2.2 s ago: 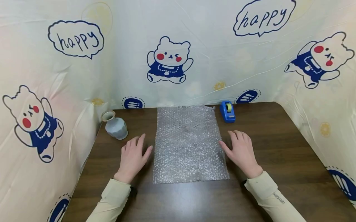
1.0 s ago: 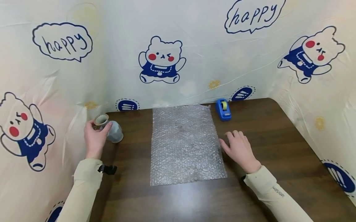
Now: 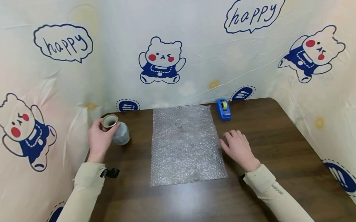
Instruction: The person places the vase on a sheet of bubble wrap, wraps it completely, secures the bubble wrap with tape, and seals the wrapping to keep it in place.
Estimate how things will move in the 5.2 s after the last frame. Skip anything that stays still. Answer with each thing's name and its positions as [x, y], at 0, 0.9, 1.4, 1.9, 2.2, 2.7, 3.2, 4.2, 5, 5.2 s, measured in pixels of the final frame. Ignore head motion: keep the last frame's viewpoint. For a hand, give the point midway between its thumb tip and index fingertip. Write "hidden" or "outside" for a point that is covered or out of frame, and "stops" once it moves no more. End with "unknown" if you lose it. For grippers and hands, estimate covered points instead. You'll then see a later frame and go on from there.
pale blue ceramic vase: [118, 131] [161, 139] [184, 141] [186, 144] [187, 146] [187, 148] [185, 152] stops
left hand: [108, 122] [154, 131] [177, 134] [179, 139] [175, 143] [164, 142] [166, 159] [177, 157] [177, 156] [175, 155]
right hand: [218, 139] [195, 144] [182, 146] [182, 146] [185, 148] [186, 150] [185, 154] [181, 157] [184, 154] [185, 165]

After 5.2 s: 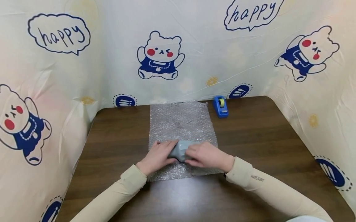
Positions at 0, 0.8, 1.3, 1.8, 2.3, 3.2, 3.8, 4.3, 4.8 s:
left hand: [173, 151] [172, 150] [172, 152] [176, 154] [177, 152] [176, 154] [175, 153] [175, 151] [180, 156]
right hand: [182, 160] [183, 172] [182, 165] [183, 160] [182, 158] [183, 152] stops

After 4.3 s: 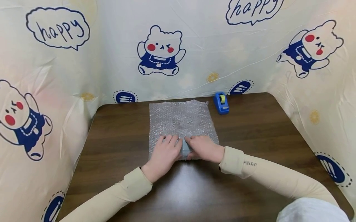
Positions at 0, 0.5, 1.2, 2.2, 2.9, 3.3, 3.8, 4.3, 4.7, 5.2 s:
left hand: [176, 147] [180, 152] [181, 151] [179, 154] [182, 154] [183, 151] [182, 153] [180, 148] [180, 149] [180, 151]

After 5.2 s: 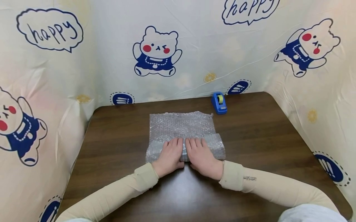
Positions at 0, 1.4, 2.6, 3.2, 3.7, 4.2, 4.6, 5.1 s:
bubble wrap sheet: [184, 138] [183, 141] [183, 141] [184, 146] stops

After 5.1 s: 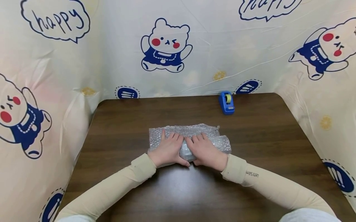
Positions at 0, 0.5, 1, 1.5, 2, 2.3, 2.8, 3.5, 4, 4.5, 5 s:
bubble wrap sheet: [187, 144] [188, 144] [188, 143] [188, 146] [188, 148] [188, 147] [187, 145] [187, 150] [188, 150] [188, 148] [189, 151]

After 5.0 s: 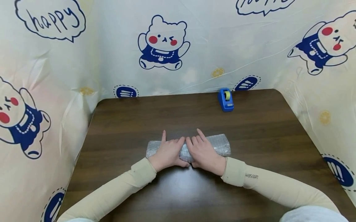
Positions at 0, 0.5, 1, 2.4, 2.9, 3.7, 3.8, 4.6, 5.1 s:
bubble wrap sheet: [188, 149] [188, 146] [187, 146] [187, 148] [187, 145] [186, 142] [185, 142] [187, 140] [187, 136]
left hand: [182, 153] [182, 148] [182, 149] [181, 152] [182, 147] [180, 144] [179, 144] [180, 142] [180, 134]
right hand: [184, 151] [184, 149] [185, 148] [186, 150] [186, 148] [185, 144] [185, 143] [185, 140] [184, 138]

